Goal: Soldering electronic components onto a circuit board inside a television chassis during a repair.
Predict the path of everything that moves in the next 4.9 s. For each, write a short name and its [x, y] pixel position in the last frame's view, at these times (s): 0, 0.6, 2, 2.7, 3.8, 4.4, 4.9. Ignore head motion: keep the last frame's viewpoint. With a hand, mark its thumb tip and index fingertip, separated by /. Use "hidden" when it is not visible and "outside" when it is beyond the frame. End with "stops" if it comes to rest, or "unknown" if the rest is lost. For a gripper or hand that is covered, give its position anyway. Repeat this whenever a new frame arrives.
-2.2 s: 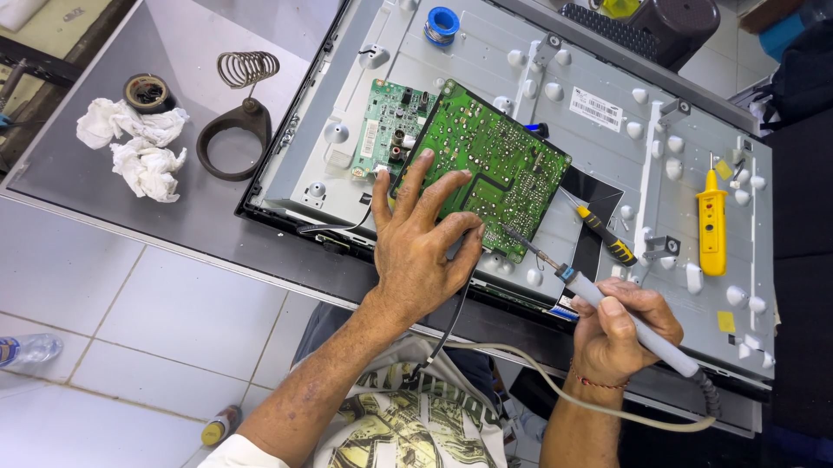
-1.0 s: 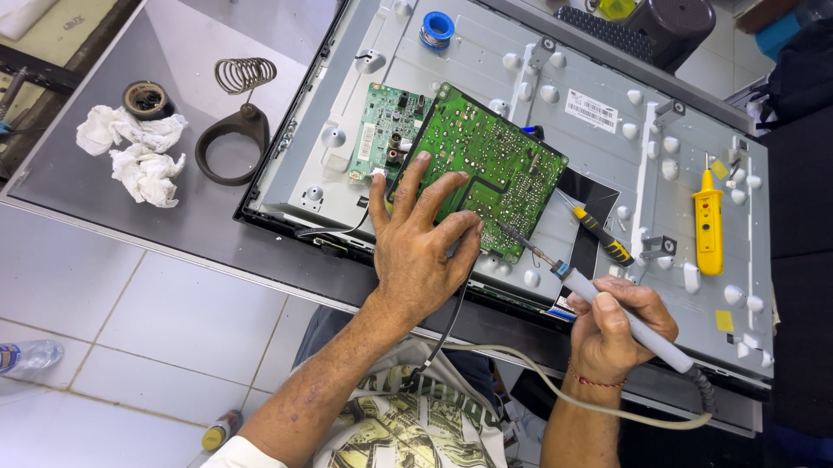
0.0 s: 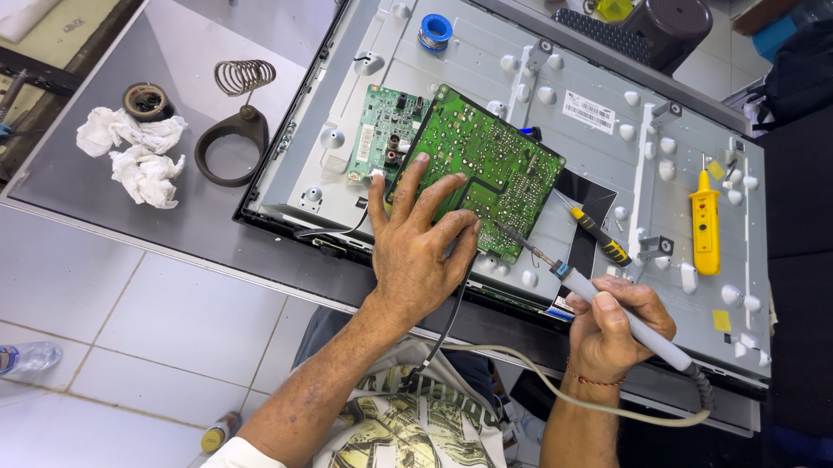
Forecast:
short piece of solder wire: hidden hidden [467, 211] [481, 210] [489, 212] stops
left hand: [477, 220]/[471, 226] [473, 222]/[471, 225] [459, 214]/[454, 214] [469, 212]/[461, 217] [478, 215]/[474, 220] stops

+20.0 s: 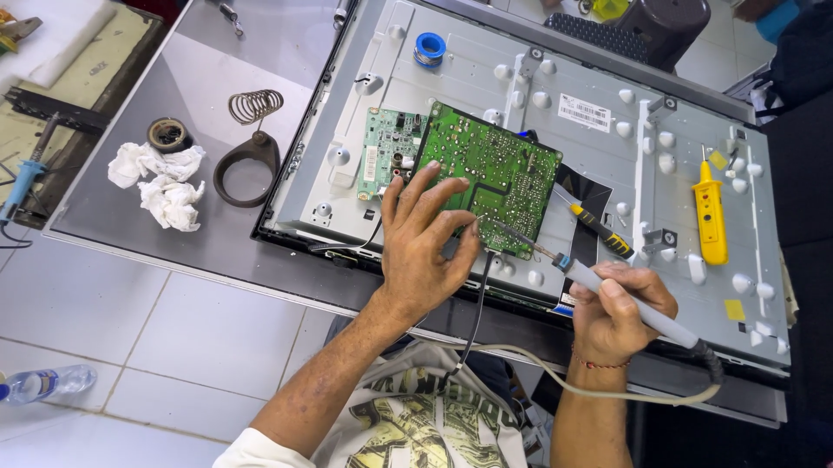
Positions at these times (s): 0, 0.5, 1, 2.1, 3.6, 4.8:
grey soldering iron: [601, 286] [614, 283] [608, 283] [594, 287] [583, 286] [576, 283]
short piece of solder wire: [483, 216] [468, 209] [458, 211] [462, 215] [445, 236] [448, 240]
left hand: [472, 224]/[474, 223] [457, 212]/[459, 206] [451, 219]/[449, 210] [454, 224]/[450, 217] [435, 243]/[436, 240] [439, 244]/[440, 246]
right hand: [603, 286]/[603, 280] [619, 285]/[617, 276] [615, 286]/[611, 276] [602, 293]/[598, 277] [596, 287]/[593, 281] [585, 284]/[585, 275]

